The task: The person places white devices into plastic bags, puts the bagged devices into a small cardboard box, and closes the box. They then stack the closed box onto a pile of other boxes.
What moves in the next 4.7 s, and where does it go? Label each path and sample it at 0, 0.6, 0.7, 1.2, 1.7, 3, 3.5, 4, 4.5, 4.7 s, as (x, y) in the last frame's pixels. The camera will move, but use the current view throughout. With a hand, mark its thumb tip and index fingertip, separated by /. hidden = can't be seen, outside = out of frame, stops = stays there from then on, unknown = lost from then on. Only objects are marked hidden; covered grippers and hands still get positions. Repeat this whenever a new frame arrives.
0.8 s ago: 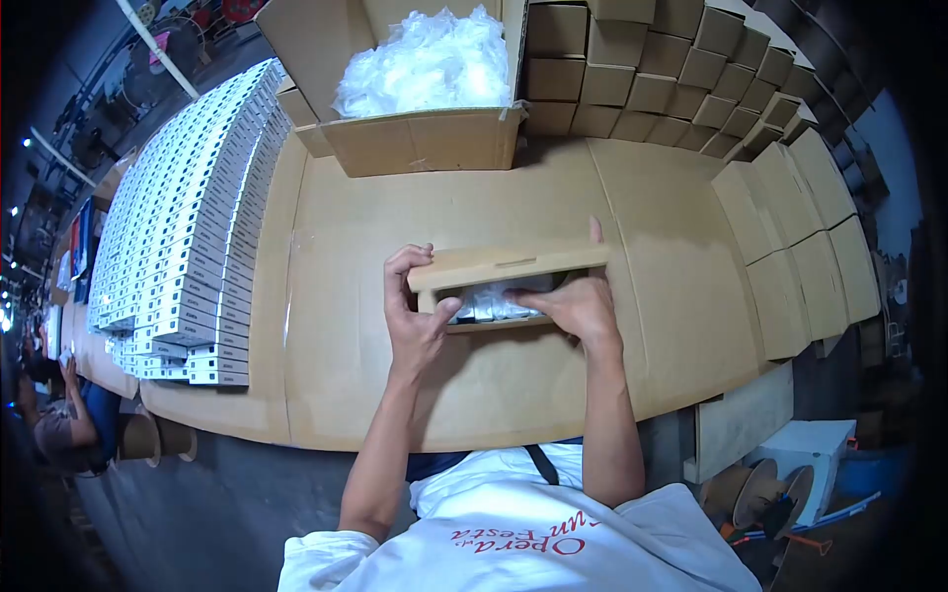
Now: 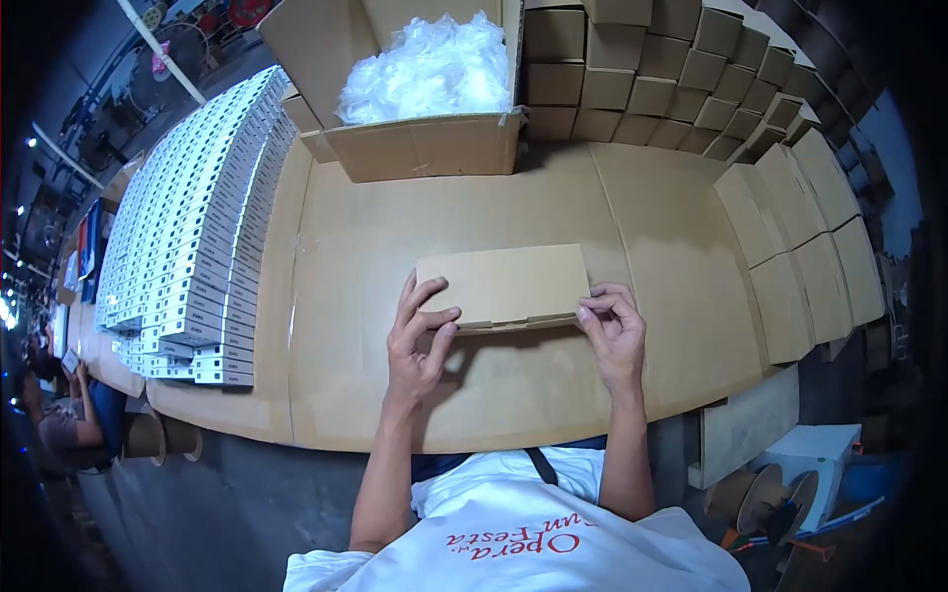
small brown cardboard box: (502, 287) (501, 285) (502, 286) (503, 287) (502, 286) (637, 317) (820, 175) stops
left hand: (452, 326)/(455, 315) (474, 333)/(480, 314) (478, 338)/(484, 319) (493, 333)/(490, 334) (499, 329)/(471, 308) (576, 321)/(563, 252) (801, 168)/(797, 129) (796, 163)/(787, 140) (791, 166)/(783, 144) (781, 164)/(775, 127)
right hand: (578, 312)/(581, 306) (538, 328)/(535, 319) (526, 332)/(530, 328) (526, 327)/(533, 333) (520, 333)/(545, 314) (639, 380)/(681, 341) (831, 219)/(853, 224) (824, 222)/(841, 226) stops

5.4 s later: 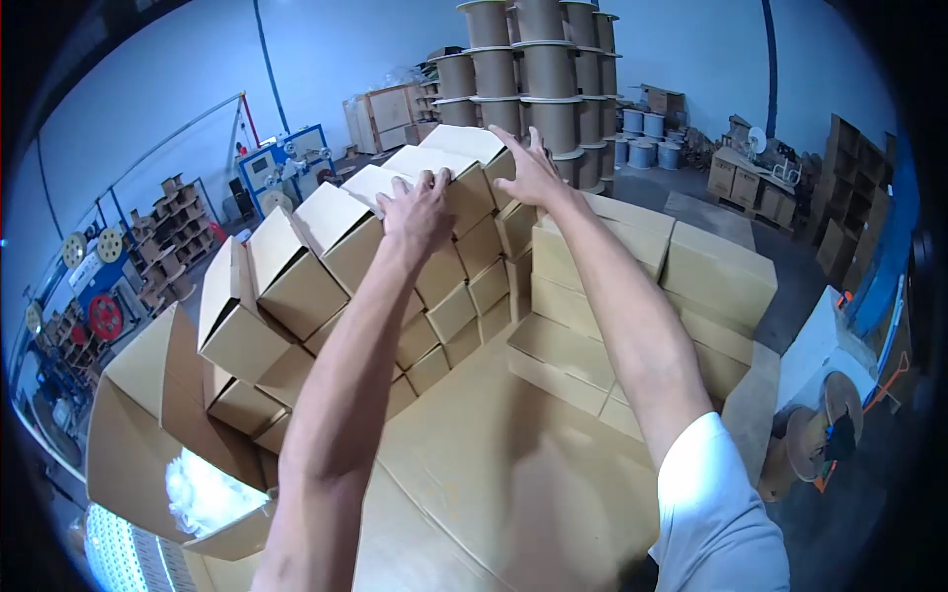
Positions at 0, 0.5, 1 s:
small brown cardboard box: (477, 155) (492, 132) (570, 326)
left hand: (451, 222)/(445, 174) (454, 230)/(443, 176) (569, 426)/(513, 333)
right hand: (499, 184)/(494, 129) (502, 171)/(518, 124) (541, 459)/(599, 420)

